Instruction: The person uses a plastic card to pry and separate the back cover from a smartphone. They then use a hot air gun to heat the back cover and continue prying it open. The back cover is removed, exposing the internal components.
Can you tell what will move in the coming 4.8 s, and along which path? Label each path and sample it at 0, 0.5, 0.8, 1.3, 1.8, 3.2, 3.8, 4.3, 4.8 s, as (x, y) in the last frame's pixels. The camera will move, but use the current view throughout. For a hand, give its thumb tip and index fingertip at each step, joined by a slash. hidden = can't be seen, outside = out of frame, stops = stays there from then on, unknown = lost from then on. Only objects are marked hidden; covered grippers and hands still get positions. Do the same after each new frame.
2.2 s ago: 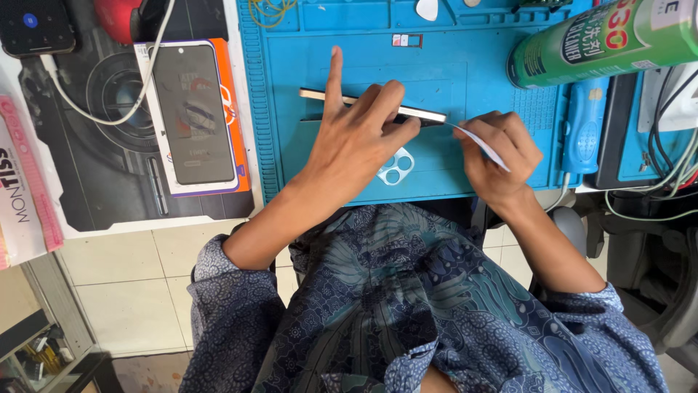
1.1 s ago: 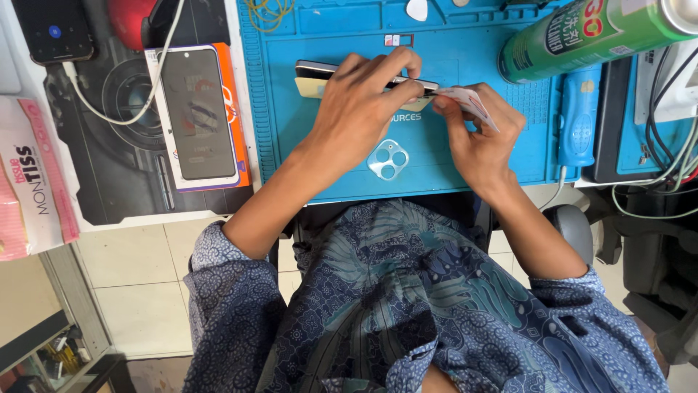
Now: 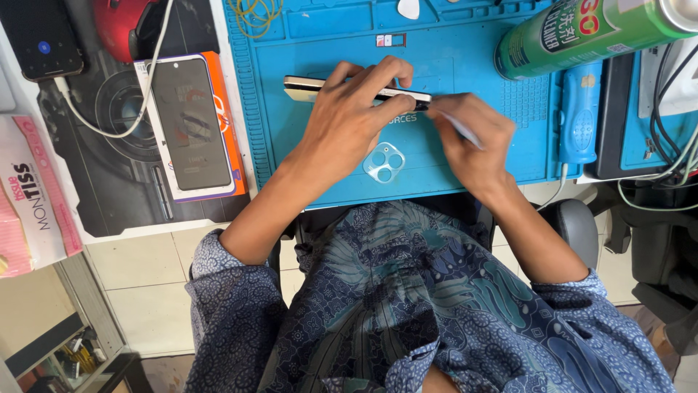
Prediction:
white plastic card with logo: (458, 126) (463, 128) (456, 129) (455, 127) (449, 127) (458, 105) (455, 111) (480, 66) (513, 6)
left hand: (382, 115)/(403, 108) (386, 115)/(403, 108) (383, 116)/(403, 109) (388, 119)/(401, 110) (391, 120)/(401, 112) (405, 107)/(395, 99) (396, 115)/(396, 104) (400, 121)/(391, 111) (394, 123)/(387, 113)
right hand: (438, 112)/(433, 105) (437, 112)/(438, 104) (434, 114)/(433, 104) (435, 114)/(434, 106) (430, 120)/(429, 108) (424, 108)/(430, 101) (442, 107)/(434, 103) unknown

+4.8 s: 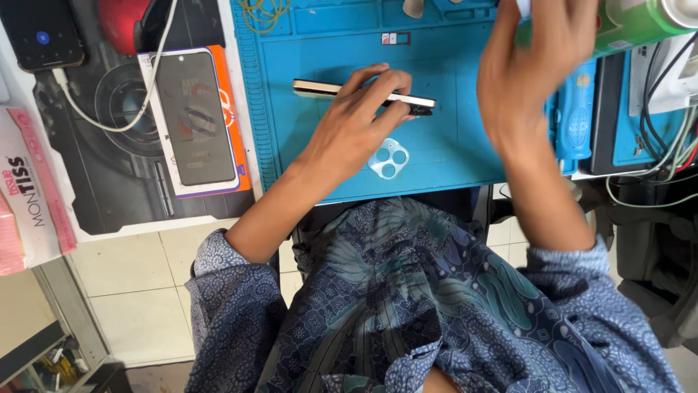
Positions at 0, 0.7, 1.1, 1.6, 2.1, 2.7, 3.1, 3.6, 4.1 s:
white plastic card with logo: (523, 8) (463, 132) (456, 128) (459, 131) (454, 127) (455, 126) (456, 125) (450, 127) (417, 122)
right hand: (503, 10)/(504, 11) (457, 119)/(453, 108) (439, 120)/(441, 107) (442, 120)/(443, 108) (440, 119)/(436, 109) (441, 118)/(437, 107) (439, 115)/(436, 107) (440, 114)/(451, 105) (447, 115)/(437, 100)

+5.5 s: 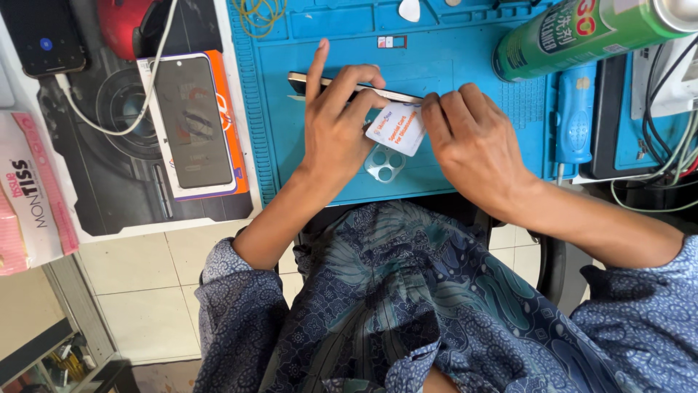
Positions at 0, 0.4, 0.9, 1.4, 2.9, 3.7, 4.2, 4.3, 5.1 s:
white plastic card with logo: (397, 128) (403, 133) (394, 131) (412, 111) (433, 70) (438, 81) (432, 97) (430, 104) (442, 115)
left hand: (388, 112)/(380, 108) (389, 115)/(377, 112) (375, 116)/(373, 109) (407, 117)/(379, 110) (377, 139)/(364, 117) (397, 132)/(399, 94) (402, 131)/(403, 104) (399, 134)/(402, 108) (389, 128)/(394, 115)
right hand: (441, 131)/(434, 99) (445, 134)/(437, 103) (441, 136)/(437, 114) (427, 120)/(422, 105) (433, 82)/(438, 74) (431, 94)/(433, 84) (440, 104)/(439, 96) (437, 105)/(439, 103) (447, 119)/(461, 118)

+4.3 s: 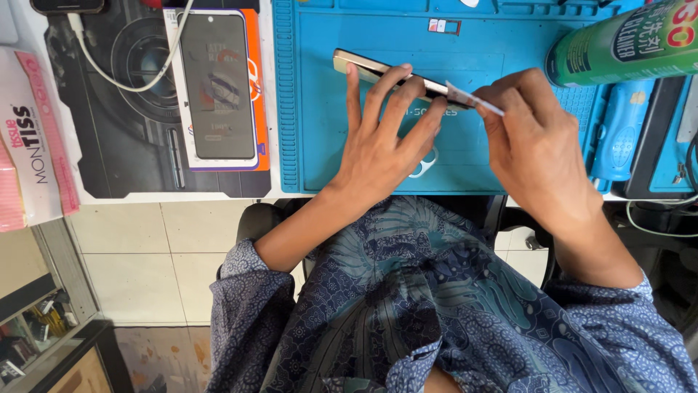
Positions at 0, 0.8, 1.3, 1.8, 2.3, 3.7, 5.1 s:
white plastic card with logo: (474, 99) (485, 113) (437, 116) (443, 120) (437, 114) (427, 112) outside
left hand: (429, 127)/(440, 99) (420, 119)/(430, 106) (421, 124)/(422, 115) (422, 125)/(422, 115) (422, 123)/(426, 112) stops
right hand: (482, 102)/(486, 99) (490, 118)/(506, 119) (481, 119)/(470, 104) (482, 116)/(473, 99) (481, 118)/(472, 96) (483, 131)/(471, 94) (551, 4)/(555, 20)

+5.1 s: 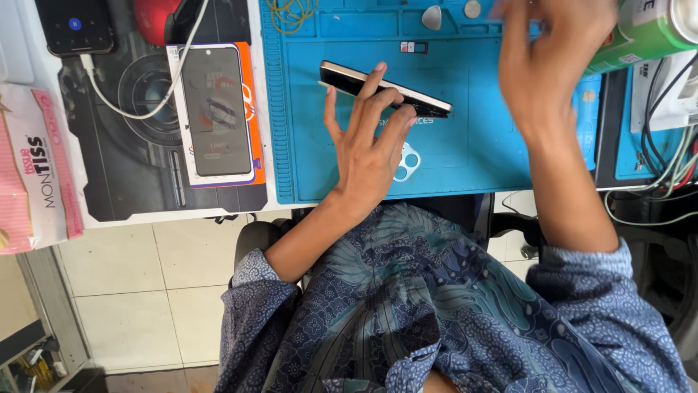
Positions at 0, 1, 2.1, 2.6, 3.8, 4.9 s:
white plastic card with logo: (504, 9) (412, 116) (410, 109) (406, 103) (406, 108) (430, 110)
left hand: (409, 119)/(410, 115) (406, 124)/(409, 116) (401, 124)/(411, 112) (395, 121)/(415, 100) (390, 125)/(409, 111) (395, 125)/(410, 117)
right hand: (499, 21)/(504, 33) (456, 121)/(451, 101) (462, 122)/(450, 102) (458, 123)/(447, 102) (467, 127)/(454, 106) (468, 120)/(467, 111)

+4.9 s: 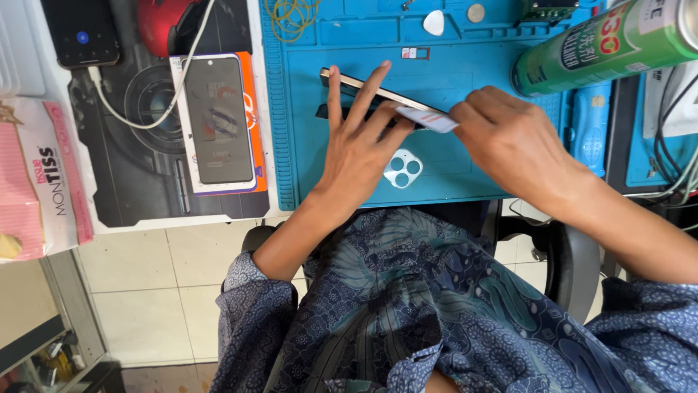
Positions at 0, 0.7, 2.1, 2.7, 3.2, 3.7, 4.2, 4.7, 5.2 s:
gold smartphone: (384, 97) (384, 99) (388, 81) (388, 81) (385, 82) (387, 86) (385, 85) (382, 96) (380, 117)
white plastic card with logo: (426, 118) (494, 92) (470, 69) (467, 72) (465, 73) (464, 78) (463, 74) (463, 70) (449, 74)
left hand: (391, 133)/(407, 124) (400, 128)/(404, 116) (413, 98)/(410, 85) (398, 99)/(413, 84) (394, 106)/(405, 85) (393, 103)/(409, 77) (414, 96)/(411, 87) (417, 103)/(408, 91) (418, 100)/(411, 64)
right hand: (466, 129)/(464, 119) (475, 111)/(525, 72) (437, 110)/(442, 82) (440, 103)/(444, 83) (436, 108)/(442, 85) (437, 107)/(442, 88) (435, 107)/(441, 88) (438, 106)/(440, 88) (438, 105)/(432, 94)

